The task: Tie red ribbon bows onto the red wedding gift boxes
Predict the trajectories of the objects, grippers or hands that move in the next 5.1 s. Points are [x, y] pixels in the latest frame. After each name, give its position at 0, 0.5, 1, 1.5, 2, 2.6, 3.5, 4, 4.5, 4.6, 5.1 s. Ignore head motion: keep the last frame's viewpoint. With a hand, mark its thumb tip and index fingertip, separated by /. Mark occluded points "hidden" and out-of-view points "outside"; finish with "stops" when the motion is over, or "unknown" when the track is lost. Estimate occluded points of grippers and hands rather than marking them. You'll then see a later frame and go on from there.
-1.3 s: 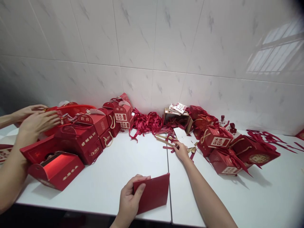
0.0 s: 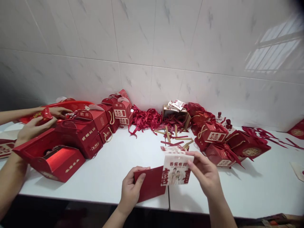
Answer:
flat red paper gift bag: [151, 184] [150, 187] [151, 186] [150, 186] [151, 185] [151, 164] [155, 143] [156, 132] [162, 135] stops
white wedding couple card: [177, 168] [150, 181] [151, 179] [151, 180] [151, 178] [154, 160] [156, 137] [157, 126] [165, 131] stops
gold handle strap: hidden hidden hidden hidden hidden hidden [166, 122] [188, 120] [162, 133] [162, 133] [165, 136]
left hand: [144, 172]/[145, 171] [139, 175]/[138, 163] [146, 173]/[146, 173] [146, 173]/[146, 169] [148, 173]/[150, 173] [152, 154]/[153, 156] unknown
right hand: [188, 161]/[185, 154] [158, 170]/[157, 169] [156, 170]/[156, 168] [157, 170]/[157, 168] [170, 146]/[167, 147] [168, 129]/[169, 128] [167, 126]/[169, 121] [199, 124]/[205, 119] [170, 130]/[168, 130] [171, 131]/[168, 131] [176, 132]/[169, 133]

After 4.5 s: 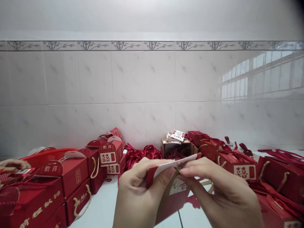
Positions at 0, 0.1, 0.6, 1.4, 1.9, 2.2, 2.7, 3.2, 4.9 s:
flat red paper gift bag: [172, 190] [172, 191] [174, 190] [170, 193] [171, 197] [171, 197] [171, 194] [184, 182] [199, 227]
white wedding couple card: [175, 179] [175, 180] [175, 179] [174, 182] [175, 185] [176, 185] [176, 183] [189, 184] outside
gold handle strap: [171, 184] [171, 185] [178, 191] [183, 173] [189, 190] [192, 192] [191, 193] [203, 200] hidden
left hand: [176, 168]/[175, 166] [176, 170]/[177, 167] [178, 172]/[179, 171] [177, 171]/[177, 167] [176, 173]/[178, 171] [175, 173]/[177, 173] [176, 175]/[179, 172] [185, 187]/[191, 183] unknown
right hand: [184, 175]/[181, 176] [186, 177]/[182, 178] [194, 178]/[184, 182] [189, 174]/[184, 173] [197, 177]/[191, 178] [198, 176]/[192, 176] [196, 175]/[188, 174] [204, 177]/[211, 177] outside/[209, 210]

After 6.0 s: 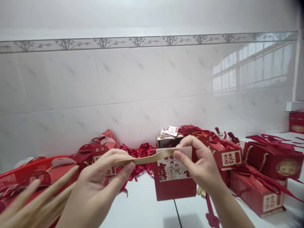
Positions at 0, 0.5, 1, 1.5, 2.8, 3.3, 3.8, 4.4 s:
flat red paper gift bag: [174, 176] [163, 194] [165, 197] [164, 199] [167, 189] [163, 171] [162, 166] [158, 171]
white wedding couple card: [174, 165] [160, 189] [164, 191] [163, 193] [167, 187] [161, 169] [162, 164] [159, 168]
gold handle strap: [145, 160] [135, 189] [141, 193] [141, 194] [147, 195] [148, 213] [148, 206] [144, 179]
left hand: [136, 165]/[135, 165] [142, 169]/[149, 165] [155, 177]/[159, 174] [157, 177]/[161, 175] [159, 182]/[166, 184] [156, 198]/[166, 194] [154, 190]/[149, 175] [152, 177]/[142, 172]
right hand: [176, 152]/[181, 152] [166, 183]/[169, 183] [168, 185]/[170, 186] [168, 185]/[169, 186] [171, 180]/[168, 187] [176, 182]/[171, 198] [178, 178]/[171, 196] [166, 181]/[173, 192]

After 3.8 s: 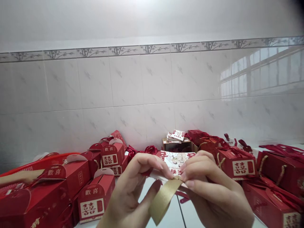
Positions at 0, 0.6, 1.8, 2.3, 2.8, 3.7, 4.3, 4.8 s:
flat red paper gift bag: [176, 166] [172, 170] [164, 204] [162, 203] [161, 191] [228, 132] hidden hidden
white wedding couple card: [176, 163] [172, 167] [162, 194] [158, 198] [159, 183] [229, 133] hidden hidden
gold handle strap: [163, 201] [158, 176] [158, 168] [155, 172] [151, 157] hidden hidden hidden
left hand: [168, 188]/[164, 172] [165, 176]/[157, 169] [161, 164]/[166, 161] [152, 167]/[156, 164] [153, 154]/[149, 149] [158, 153]/[147, 137] [144, 160]/[139, 153] [122, 174]/[118, 168]
right hand: [190, 179]/[186, 194] [178, 181]/[186, 191] [158, 180]/[170, 164] [151, 186]/[153, 164] [172, 177]/[171, 164] [205, 144]/[206, 132] [198, 150]/[198, 137] [193, 152]/[197, 137]

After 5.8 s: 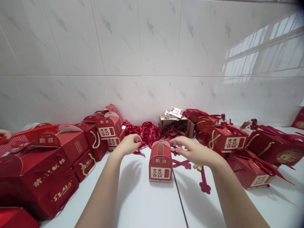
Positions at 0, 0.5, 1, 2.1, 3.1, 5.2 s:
red satin ribbon: hidden hidden hidden [271, 160] [191, 177] [189, 177]
left hand: [142, 145]/[143, 144] [138, 151]/[137, 151] [159, 131]/[154, 129] [155, 152]/[164, 143] [159, 150]/[164, 156] unknown
right hand: [177, 148]/[169, 141] [176, 150]/[170, 141] [165, 141]/[163, 129] [267, 115]/[266, 109] [178, 149]/[180, 155] [174, 150]/[177, 152]

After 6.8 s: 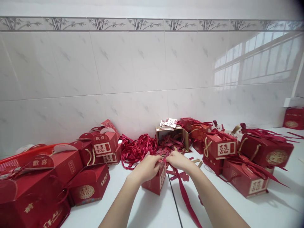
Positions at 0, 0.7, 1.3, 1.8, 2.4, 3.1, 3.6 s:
small red double-happiness gift box: [155, 177] [155, 177] [154, 176] [157, 176] [156, 178] [168, 185] [168, 185]
red satin ribbon: [182, 187] [171, 179] [167, 171] [172, 176] [174, 183] [185, 182] [184, 181]
left hand: [159, 162]/[160, 170] [156, 148]/[162, 144] [155, 155]/[147, 150] [158, 162]/[154, 151] [150, 161]/[151, 161] [156, 173]/[161, 162] [156, 168]/[157, 161]
right hand: [167, 161]/[171, 163] [160, 150]/[157, 150] [185, 132]/[184, 133] [168, 148]/[168, 149] [155, 158]/[156, 160] [163, 161]/[164, 161] [163, 162]/[164, 163]

